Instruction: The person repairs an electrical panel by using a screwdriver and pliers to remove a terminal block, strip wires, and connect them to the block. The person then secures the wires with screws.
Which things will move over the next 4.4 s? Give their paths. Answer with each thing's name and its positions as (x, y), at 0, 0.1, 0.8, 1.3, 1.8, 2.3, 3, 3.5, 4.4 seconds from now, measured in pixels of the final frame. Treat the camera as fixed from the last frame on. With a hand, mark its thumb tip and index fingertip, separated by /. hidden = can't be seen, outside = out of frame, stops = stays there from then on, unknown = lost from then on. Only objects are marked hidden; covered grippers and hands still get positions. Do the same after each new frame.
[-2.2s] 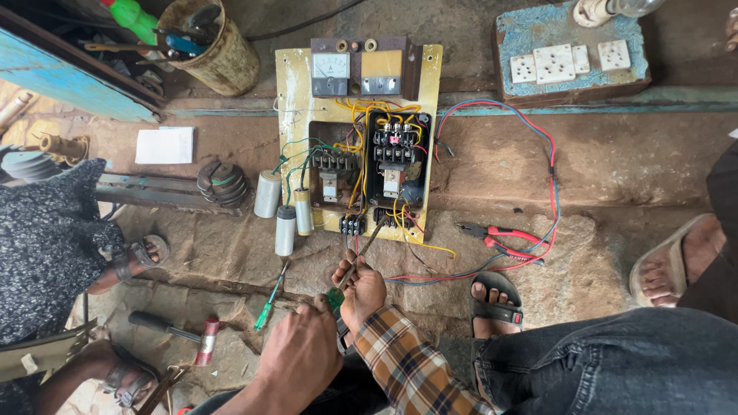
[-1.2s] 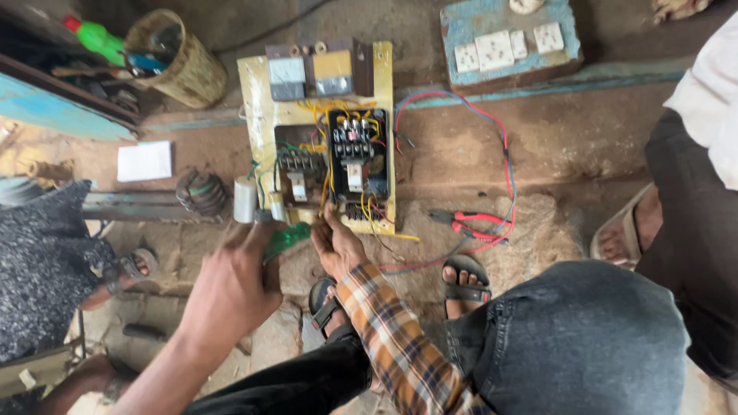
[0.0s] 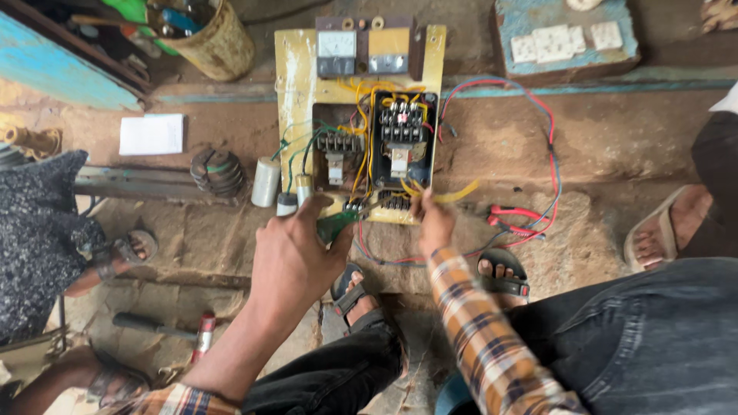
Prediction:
large green-handled screwdriver: (355, 214) (356, 216) (367, 223) (368, 229) (346, 232) (355, 217) (365, 222) (385, 226) (386, 219)
long yellow wire: (444, 196) (453, 160) (442, 211) (442, 211) (442, 211) (442, 211) (442, 211) (448, 199) (441, 195)
left hand: (349, 226)/(327, 210) (350, 230)/(333, 211) (365, 237)/(354, 218) (364, 253)/(356, 231) (343, 247)/(311, 266) (353, 226)/(339, 218) (369, 239)/(365, 215) (374, 246)/(374, 228) (372, 246)/(372, 221)
right hand: (427, 191)/(420, 197) (433, 167)/(428, 172) (382, 221)/(360, 220) (385, 213)/(377, 205) (378, 209)/(369, 202) (385, 200)/(376, 201) (393, 207)/(385, 209) (423, 197)/(421, 196) (436, 186)/(430, 185)

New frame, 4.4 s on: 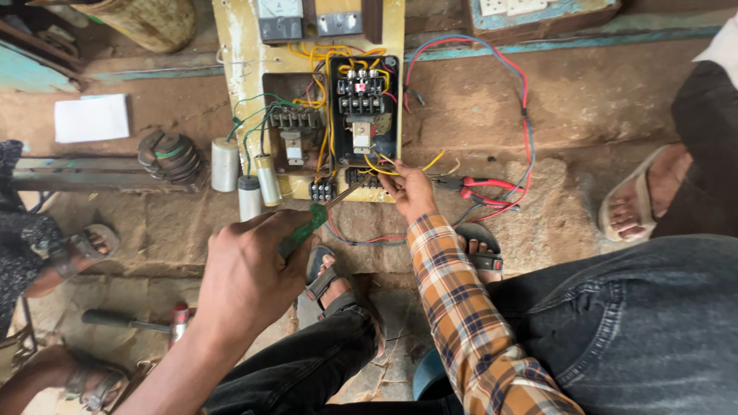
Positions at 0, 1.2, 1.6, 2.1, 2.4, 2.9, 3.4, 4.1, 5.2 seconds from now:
large green-handled screwdriver: (322, 211) (332, 244) (334, 237) (334, 216) (332, 220) (333, 221) (330, 220) (252, 310) (249, 265)
short red wire: (389, 161) (396, 159) (396, 173) (395, 192) (395, 192) (395, 192) (395, 192) (395, 192) (381, 193)
long yellow wire: (404, 173) (400, 174) (405, 183) (405, 183) (405, 183) (405, 183) (405, 183) hidden (401, 152)
left hand: (307, 242)/(307, 214) (330, 291)/(316, 269) (324, 279)/(309, 259) (322, 260)/(296, 252) (328, 221)/(301, 271) (330, 236)/(304, 216) (317, 256)/(299, 231) (250, 363)/(249, 352) (347, 231)/(347, 217)
right hand: (399, 163)/(394, 163) (401, 165)/(391, 163) (390, 183)/(377, 191) (360, 186)/(350, 179) (360, 194)/(349, 187) (361, 189)/(356, 183) (367, 190)/(355, 194) (379, 178)/(392, 168) (410, 153)/(416, 167)

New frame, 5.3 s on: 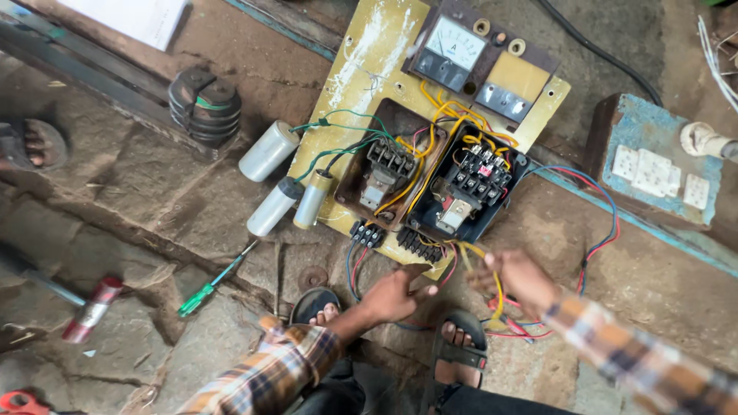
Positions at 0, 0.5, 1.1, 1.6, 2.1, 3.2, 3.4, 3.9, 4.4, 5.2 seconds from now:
short red wire: (450, 269) (452, 253) (439, 262) (431, 253) (439, 267) (365, 265) (363, 264) (359, 261) (370, 280) (401, 322)
long yellow wire: (490, 263) (491, 254) (486, 252) (482, 235) (490, 232) (448, 242) (448, 245) (458, 259) (469, 273) hidden
left hand: (433, 290)/(425, 269) (456, 268)/(453, 275) (427, 285)/(434, 280) (421, 278)/(427, 268) (423, 294)/(429, 293) (322, 285)/(334, 290) (320, 287)/(332, 290) (319, 289)/(331, 292) (333, 298)/(344, 304) (369, 329)/(375, 318)
right hand: (488, 255)/(480, 269) (497, 267)/(485, 277) (481, 248)/(479, 273) (479, 242)/(473, 261) (502, 238)/(495, 220) (448, 266)/(441, 253) (428, 265)/(426, 252) (427, 255)/(435, 249) (460, 242)/(466, 242) (470, 252)/(478, 264)

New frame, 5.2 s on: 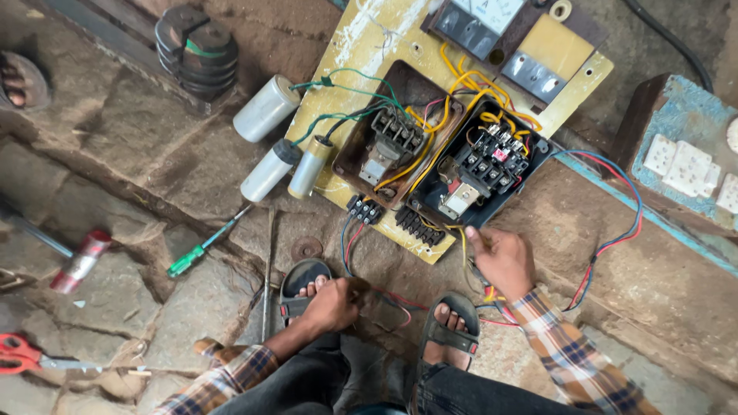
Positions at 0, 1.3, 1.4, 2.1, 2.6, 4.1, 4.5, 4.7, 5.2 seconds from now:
long yellow wire: hidden (450, 227) (453, 227) (467, 222) (481, 217) (559, 229) (399, 308) (384, 316) (360, 310)
thin yellow wire with dark end: (465, 248) (468, 225) (452, 272) (363, 313) stops
left hand: (360, 303)/(366, 292) (401, 255)/(415, 222) (415, 281)/(420, 256) (410, 235)/(426, 200) (402, 234)/(424, 201) (367, 251)/(371, 234) (357, 272)/(379, 272) (343, 272)/(364, 285) (289, 293)/(315, 286)
right hand: (471, 233)/(477, 245) (525, 234)/(512, 259) (496, 279)/(481, 286) (478, 219)/(473, 240) (491, 211)/(484, 236) (571, 241)/(552, 253) (405, 328)/(398, 323) (395, 337)/(391, 327) (402, 297)/(402, 305)

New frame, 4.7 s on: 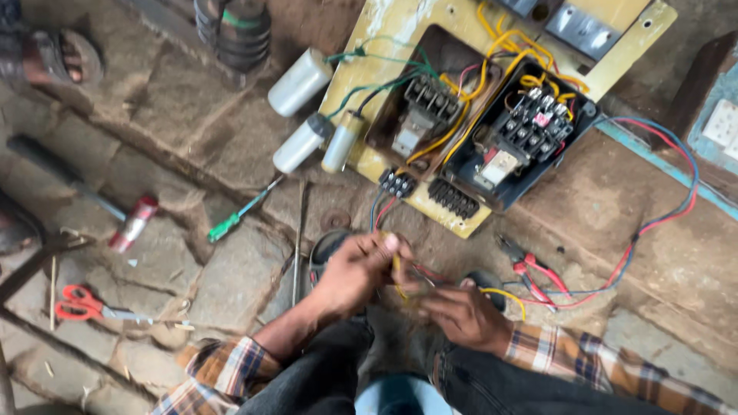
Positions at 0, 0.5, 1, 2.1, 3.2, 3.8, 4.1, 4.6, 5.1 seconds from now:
short red wire: (419, 266) (419, 266) (419, 266) (419, 266) (419, 266) (419, 266) (421, 253) (407, 288) (403, 290)
long yellow wire: (421, 288) (396, 284) (358, 309) (277, 284) (269, 252) (298, 287) (292, 304) (309, 295) (310, 291)
thin yellow wire with dark end: (396, 298) (396, 298) (396, 298) (396, 298) (396, 298) (402, 285) (421, 279) (340, 256) (377, 263)
left hand: (386, 238)/(404, 254) (337, 249)/(359, 249) (302, 243)/(326, 256) (333, 335)/(344, 278) (309, 273)/(297, 277) (270, 259)/(280, 247) (280, 270)/(289, 250) (362, 251)/(357, 254) (387, 290)/(373, 258)
right hand: (429, 314)/(426, 303) (436, 281)/(435, 290) (467, 231)/(448, 214) (365, 315)/(359, 291) (453, 314)/(454, 295) (410, 313)/(416, 304) (417, 305)/(417, 303) (418, 293)/(418, 288) (519, 273)/(525, 267)

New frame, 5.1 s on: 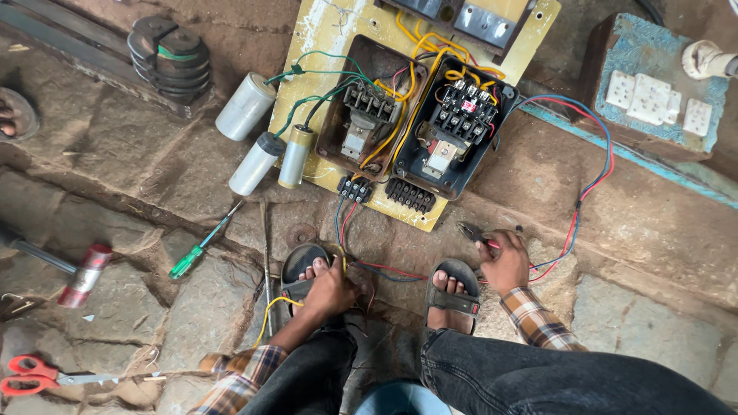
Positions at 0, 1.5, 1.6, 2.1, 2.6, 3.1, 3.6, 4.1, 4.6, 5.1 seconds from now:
small green screwdriver: (203, 243) (205, 239) (240, 277) (369, 318) (287, 323) (425, 248) (408, 243) (394, 240) (362, 240) (344, 219)
short red wire: (369, 282) (138, 257) stops
long yellow wire: (277, 302) (149, 338) stops
thin yellow wire with dark end: (343, 261) hidden (166, 289) stops
red-handled pliers: (489, 243) (454, 247) (487, 252) stops
left hand: (358, 286)/(339, 257) (195, 257)/(187, 254) (229, 286)/(224, 274) (361, 324)/(351, 319) (301, 313)/(303, 298) (379, 284)/(382, 270) (379, 266)/(376, 249) (375, 261)/(369, 256) (356, 259)/(349, 263) (345, 242)/(337, 242)
right hand: (480, 244)/(485, 237) (421, 244)/(416, 234) (395, 275)/(384, 258) (384, 322)/(381, 318) (538, 253)/(536, 247) (467, 218)/(459, 214) (433, 226)/(432, 228) (409, 223)/(410, 222) (364, 226)/(362, 231) (365, 197)/(349, 199)

